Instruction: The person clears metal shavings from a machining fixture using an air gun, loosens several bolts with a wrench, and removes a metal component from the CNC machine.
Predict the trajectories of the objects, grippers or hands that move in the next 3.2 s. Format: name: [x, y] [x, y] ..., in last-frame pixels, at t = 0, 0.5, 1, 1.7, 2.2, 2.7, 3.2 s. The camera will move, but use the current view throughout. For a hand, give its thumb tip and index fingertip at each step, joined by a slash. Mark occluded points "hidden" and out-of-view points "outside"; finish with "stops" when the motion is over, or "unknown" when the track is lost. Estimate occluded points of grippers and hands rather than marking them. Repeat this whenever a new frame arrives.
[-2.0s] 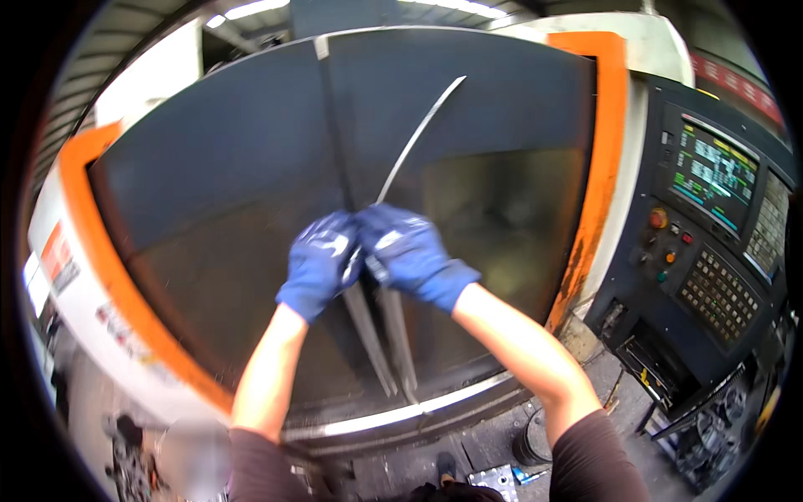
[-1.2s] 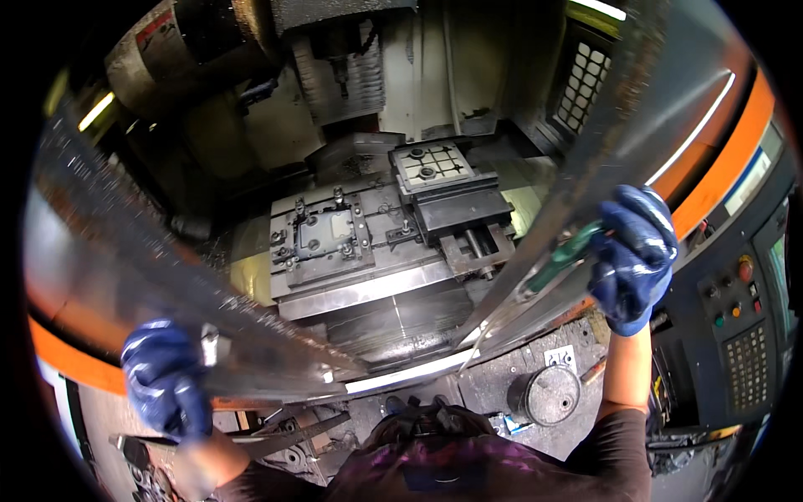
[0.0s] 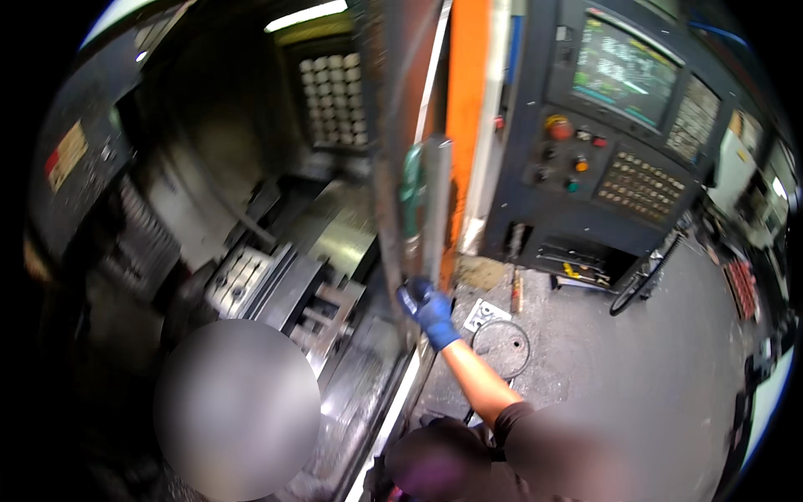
green air gun with long nozzle: [412, 188] [435, 166] [315, 238] [392, 443] [429, 449] [366, 451] [397, 351]
left hand: outside [253, 482]/[239, 463] [335, 443]/[292, 415] [408, 407]/[402, 397] [403, 445]/[412, 436] [309, 486]/[326, 485] outside
right hand: [404, 290]/[414, 281] [414, 252]/[422, 254] [358, 293]/[356, 274] [434, 437]/[423, 412] [469, 442]/[465, 422] [413, 425]/[399, 404] [412, 360]/[405, 342]

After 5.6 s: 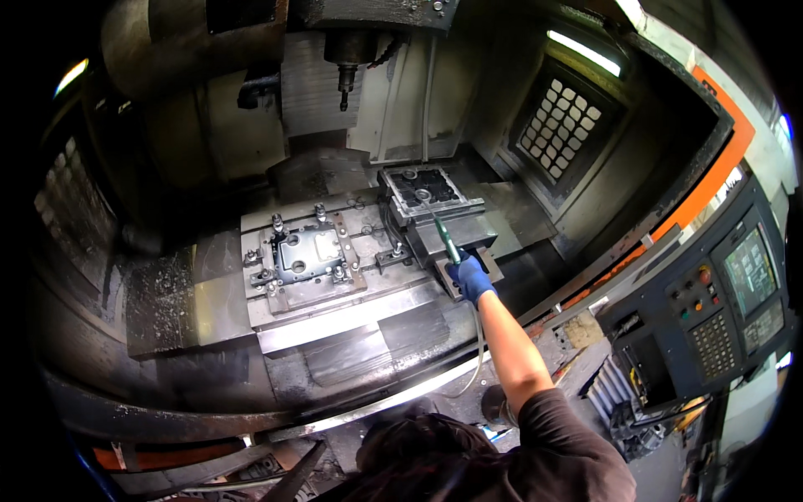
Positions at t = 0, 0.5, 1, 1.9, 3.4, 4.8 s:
green air gun with long nozzle: [447, 241] [470, 278] [502, 309] [450, 372] [439, 397] [614, 289]
right hand: [447, 263]/[451, 254] [471, 304]/[473, 298] [492, 332]/[494, 329] [457, 389]/[450, 368] [451, 411]/[447, 397] [578, 308]/[598, 288]

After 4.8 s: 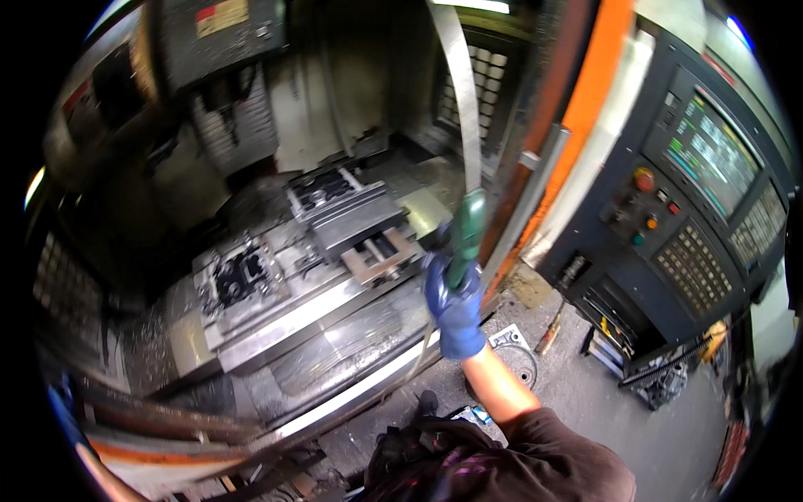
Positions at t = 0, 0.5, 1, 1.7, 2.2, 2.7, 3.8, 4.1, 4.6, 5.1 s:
green air gun with long nozzle: [467, 232] [529, 148] [531, 163] stops
steel vise handle wrench: hidden hidden hidden [575, 316] [385, 312] [373, 307] [365, 306] [363, 311] [368, 298] [380, 305]
right hand: [440, 266]/[457, 237] [513, 180]/[538, 156] [591, 316]/[594, 313] [577, 330]/[571, 324] [403, 283]/[403, 286] [393, 289]/[388, 290] [384, 297]/[378, 299] [379, 297]/[374, 298] [362, 305]/[358, 294] [351, 326]/[352, 326]

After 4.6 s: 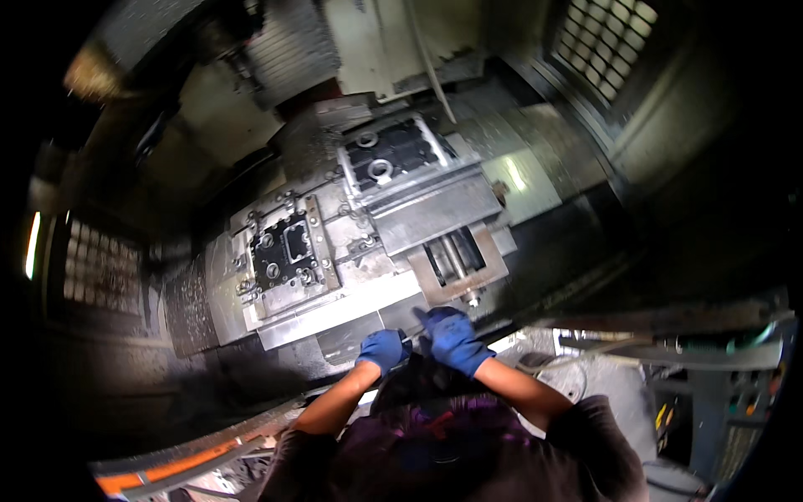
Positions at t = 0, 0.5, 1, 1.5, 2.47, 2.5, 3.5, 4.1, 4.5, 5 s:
steel vise handle wrench: [429, 326] [443, 323] [461, 317] [449, 315] [475, 307] [476, 307] hidden hidden hidden hidden
silver combination wrench: hidden hidden hidden hidden hidden hidden [229, 350] [255, 343] [236, 330] [237, 317]
steel vise screw: [454, 259] [458, 260] [461, 259] [453, 259] [456, 258] [455, 258] [370, 313] hidden hidden hidden
left hand: [407, 345]/[400, 343] [408, 348]/[404, 345] [385, 371]/[381, 371] [381, 435]/[378, 435] [370, 420]/[368, 419] [371, 419]/[369, 417] [248, 351]/[267, 348] [253, 362]/[253, 366] [236, 342]/[235, 345] [230, 328]/[231, 331]
right hand: [420, 335]/[417, 316] [403, 342]/[406, 336] [442, 327]/[438, 318] [424, 357]/[417, 322] [458, 312]/[462, 310] [459, 310]/[462, 309] [330, 370]/[307, 356] [403, 233]/[422, 199] [404, 227]/[423, 196] [394, 225]/[409, 200]

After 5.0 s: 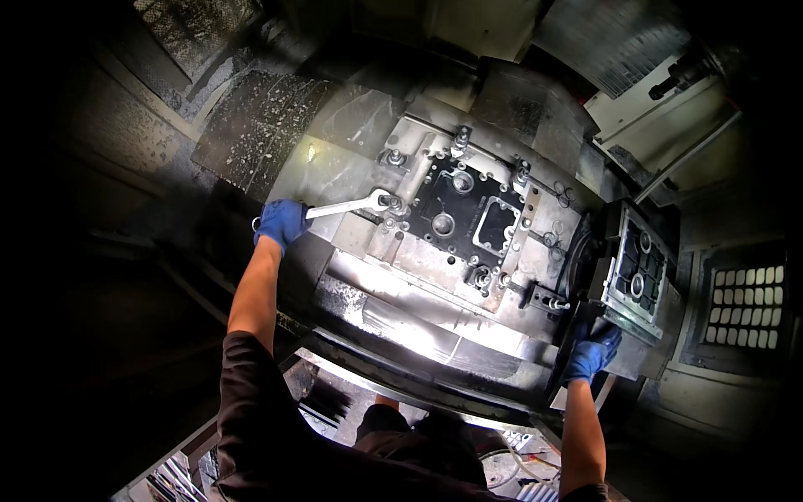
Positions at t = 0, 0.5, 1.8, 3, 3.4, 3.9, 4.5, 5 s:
silver combination wrench: [329, 210] [340, 198] [349, 248] [418, 248] [418, 250] [409, 317] [362, 273] [379, 144]
left hand: [309, 214]/[303, 215] [322, 196]/[316, 195] [328, 278]/[319, 284] [389, 233]/[374, 225] [375, 236]/[366, 232] [382, 343]/[371, 345] [330, 303]/[318, 305] [347, 144]/[339, 146]

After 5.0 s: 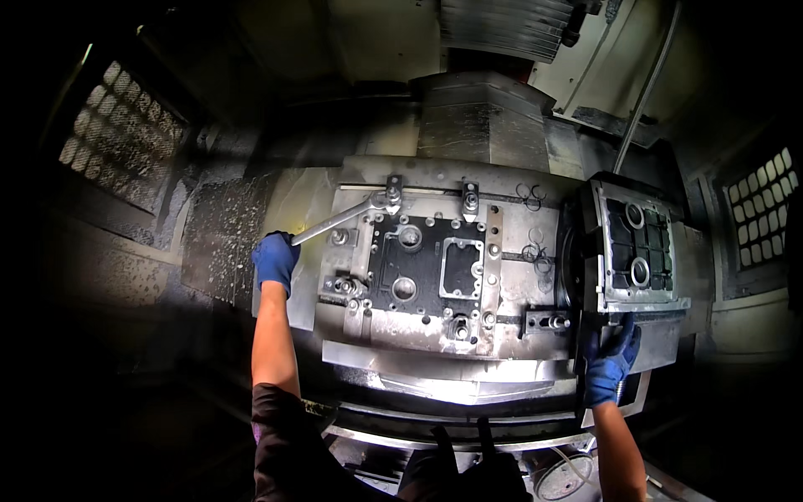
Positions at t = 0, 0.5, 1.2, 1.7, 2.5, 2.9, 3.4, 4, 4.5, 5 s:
silver combination wrench: [324, 226] [338, 205] [419, 276] [389, 234] [403, 221] [451, 265] [512, 280] [540, 323] [541, 309] [541, 309]
left hand: [293, 239]/[288, 242] [306, 212]/[302, 209] [435, 306]/[422, 312] [362, 258]/[352, 256] [379, 238]/[366, 237] [455, 287]/[438, 293] [531, 284]/[534, 287] [548, 345]/[543, 348] [375, 323]/[370, 326] [342, 280]/[344, 277]
right hand: [597, 333]/[632, 317] [602, 339]/[637, 319] [597, 330]/[633, 313] [592, 331]/[631, 312] [595, 331]/[633, 311] [588, 331]/[629, 311] [584, 328]/[622, 309] [588, 329]/[627, 310] [587, 333]/[620, 318] [460, 320]/[465, 321]

